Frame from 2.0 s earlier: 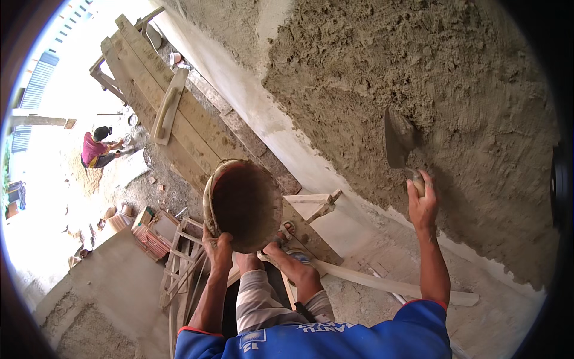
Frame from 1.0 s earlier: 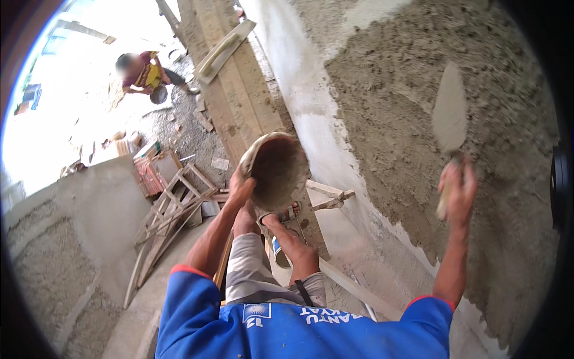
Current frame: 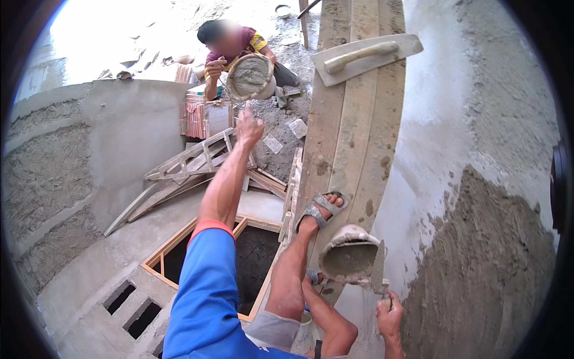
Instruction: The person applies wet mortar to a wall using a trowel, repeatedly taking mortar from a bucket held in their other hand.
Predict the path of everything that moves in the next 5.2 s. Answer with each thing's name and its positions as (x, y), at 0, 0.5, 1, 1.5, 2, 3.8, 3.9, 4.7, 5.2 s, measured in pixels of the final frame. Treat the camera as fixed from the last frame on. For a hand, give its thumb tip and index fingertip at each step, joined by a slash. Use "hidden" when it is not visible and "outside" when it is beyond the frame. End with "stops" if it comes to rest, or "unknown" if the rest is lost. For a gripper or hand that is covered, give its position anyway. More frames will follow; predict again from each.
pointed steel trowel with wooden handle: (380, 280) (369, 265) (373, 294) (375, 303) (373, 305) (339, 279) (340, 278) (343, 275) (345, 273)
mortar-caked bucket with reddish bottom: (352, 256) (352, 256) (352, 256) (352, 256) (352, 256) (355, 264) (354, 264) (360, 270) (358, 264)
round bucket full of mortar: (250, 78) (268, 99) (371, 120) (430, 87) (411, 92) (386, 94) stops
left hand: (260, 120)/(247, 101) (243, 83)/(246, 72) (321, 137)/(302, 131) (388, 117)/(378, 112) (373, 110)/(370, 107) (347, 250)/(355, 238) (346, 250)/(354, 238) (346, 263)/(353, 252) (347, 249)/(354, 234)
right hand: (379, 304)/(384, 294) (373, 289)/(376, 280) (375, 317)/(381, 304) (371, 332)/(377, 320) (370, 331)/(375, 321) (341, 287)/(347, 277) (344, 288)/(349, 278) (338, 276)/(339, 274) (337, 279)/(341, 275)

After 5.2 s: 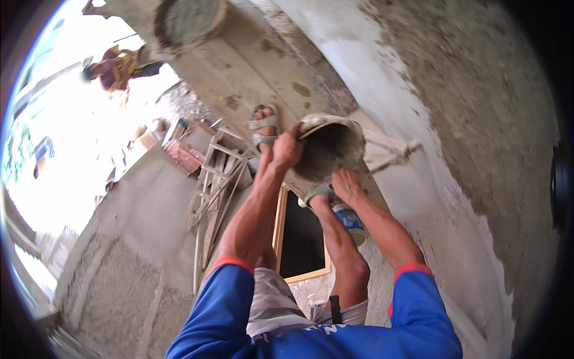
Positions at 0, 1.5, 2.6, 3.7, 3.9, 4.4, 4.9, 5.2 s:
pointed steel trowel with wooden handle: (337, 167) (306, 155) (336, 192) (358, 247) (358, 241) (343, 170) (320, 172) (383, 194)
mortar-caked bucket with reddish bottom: (328, 149) (311, 147) (311, 147) (311, 147) (311, 147) (311, 147) (322, 155) (359, 180)
round bucket full of mortar: hidden (143, 115) (159, 154) (250, 63) (243, 66) stops
left hand: (302, 145)/(296, 127) (124, 127)/(123, 119) (166, 183)/(161, 189) (232, 102)/(230, 98) (222, 117)/(227, 102) (286, 157)/(266, 136) (294, 158)/(297, 144) (321, 187)/(323, 155)
right hand: (334, 179)/(337, 172) (318, 191)/(323, 167) (353, 240)/(360, 209) (349, 294)/(358, 273) (350, 290)/(361, 264) (349, 206)/(348, 191) (333, 190)/(333, 187) (388, 211)/(394, 202)

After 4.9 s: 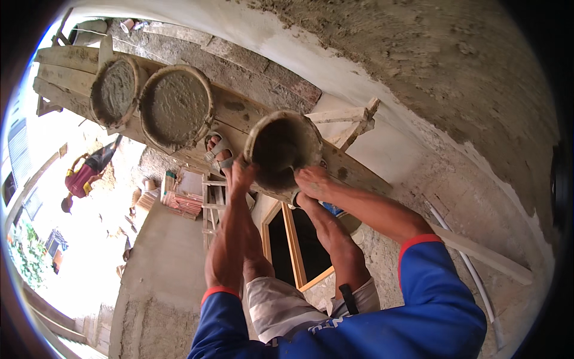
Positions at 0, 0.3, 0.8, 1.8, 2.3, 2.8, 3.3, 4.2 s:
pointed steel trowel with wooden handle: (289, 168) (349, 166) (362, 178) (389, 204) (413, 213) (502, 220) (432, 200) (439, 289)
mortar-caked bucket with reddish bottom: (283, 152) (314, 163) (404, 179) (412, 201) (381, 165) (348, 159) (357, 170) (329, 187)
left hand: (259, 164)/(259, 150) (281, 182)/(271, 152) (361, 190)/(354, 158) (377, 204)/(368, 181) (344, 170)/(343, 153) (306, 172)/(304, 150) (319, 188)/(310, 166) (291, 213)/(280, 191)
right hand: (308, 181)/(307, 178) (362, 183)/(365, 171) (377, 193)/(376, 191) (386, 228)/(398, 215) (421, 237)/(428, 223) (495, 237)/(501, 224) (436, 224)/(440, 214) (456, 293)/(465, 279)

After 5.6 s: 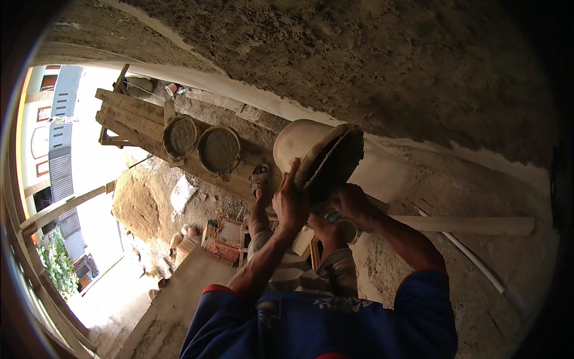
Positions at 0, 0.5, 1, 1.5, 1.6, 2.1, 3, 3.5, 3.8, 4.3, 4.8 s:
pointed steel trowel with wooden handle: hidden (309, 165) (260, 178) (389, 40) (376, 111) (259, 157) (224, 128) (211, 126) (204, 125) (193, 124) (179, 111)
mortar-caked bucket with reddish bottom: (320, 160) (294, 148) (243, 161) (221, 199) (222, 194) (234, 155) (188, 124) (172, 118) (173, 120) (163, 115) (170, 134)
left hand: (299, 189)/(292, 161) (269, 184)/(261, 170) (232, 197)/(225, 185) (218, 232)/(220, 227) (218, 226)/(213, 220) (227, 197)/(217, 185) (179, 168)/(168, 150) (188, 161)/(159, 139) (195, 155)/(167, 133) (160, 157)/(151, 143) (171, 166)/(164, 160)
right hand: (332, 201)/(332, 191) (331, 188)/(331, 168) (302, 197)/(296, 173) (400, 92)/(400, 86) (398, 136)/(397, 113) (269, 185)/(271, 170) (241, 135)/(228, 120) (241, 112)/(239, 105) (221, 153)/(218, 141) (207, 137)/(210, 122) (194, 123)/(200, 106)

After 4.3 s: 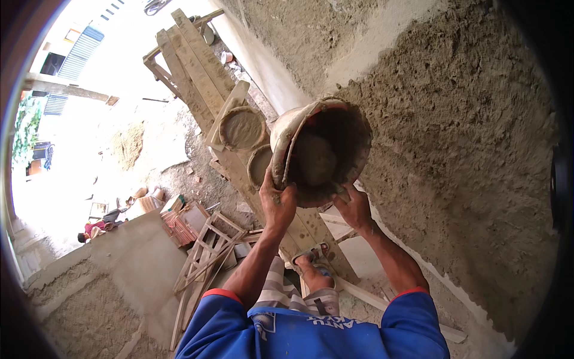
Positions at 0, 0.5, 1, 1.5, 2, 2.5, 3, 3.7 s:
pointed steel trowel with wooden handle: (323, 171) (326, 155) (385, 156) (342, 216) (327, 191) (347, 192) (341, 214) (342, 198)
mortar-caked bucket with reddish bottom: (320, 152) (282, 152) (243, 189) (281, 182) (321, 182) (331, 178) (321, 196) (315, 182)
left hand: (289, 185)/(282, 161) (264, 181)/(255, 166) (228, 216)/(221, 204) (260, 209)/(253, 195) (286, 210)/(282, 190) (289, 205)/(289, 181) (282, 217)/(277, 189) (284, 216)/(277, 195)
right hand: (333, 196)/(338, 182) (343, 186)/(352, 172) (385, 154)/(388, 147) (364, 240)/(364, 227) (336, 214)/(335, 197) (364, 210)/(358, 190) (362, 227)/(350, 210) (347, 215)/(346, 195)

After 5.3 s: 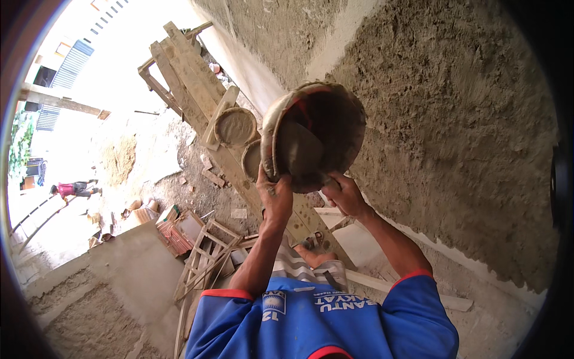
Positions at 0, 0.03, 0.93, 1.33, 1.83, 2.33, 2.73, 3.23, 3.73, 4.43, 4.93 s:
pointed steel trowel with wooden handle: (308, 163) (309, 163) (275, 201) (468, 92) (351, 164) (383, 151) (373, 147) (432, 80) (325, 200) (331, 175) (346, 158)
mortar-caked bucket with reddish bottom: (313, 137) (310, 134) (236, 168) (232, 191) (251, 186) (257, 183) (268, 180) (259, 189) (281, 161) (312, 160) (322, 162)
left hand: (288, 174)/(277, 156) (285, 174)/(275, 155) (225, 198)/(215, 190) (222, 216)/(213, 209) (237, 215)/(230, 206) (239, 210)/(232, 207) (252, 207)/(247, 202) (248, 217)/(238, 209) (269, 201)/(263, 193) (275, 186)/(271, 162) (282, 188)/(275, 162)
right hand: (323, 189)/(319, 178) (325, 188)/(320, 177) (319, 208)/(313, 188) (473, 120)/(472, 109) (358, 178)/(364, 170) (388, 165)/(394, 158) (394, 165)/(398, 151) (430, 112)/(429, 104) (347, 221)/(341, 213) (359, 184)/(351, 171) (366, 174)/(357, 158)

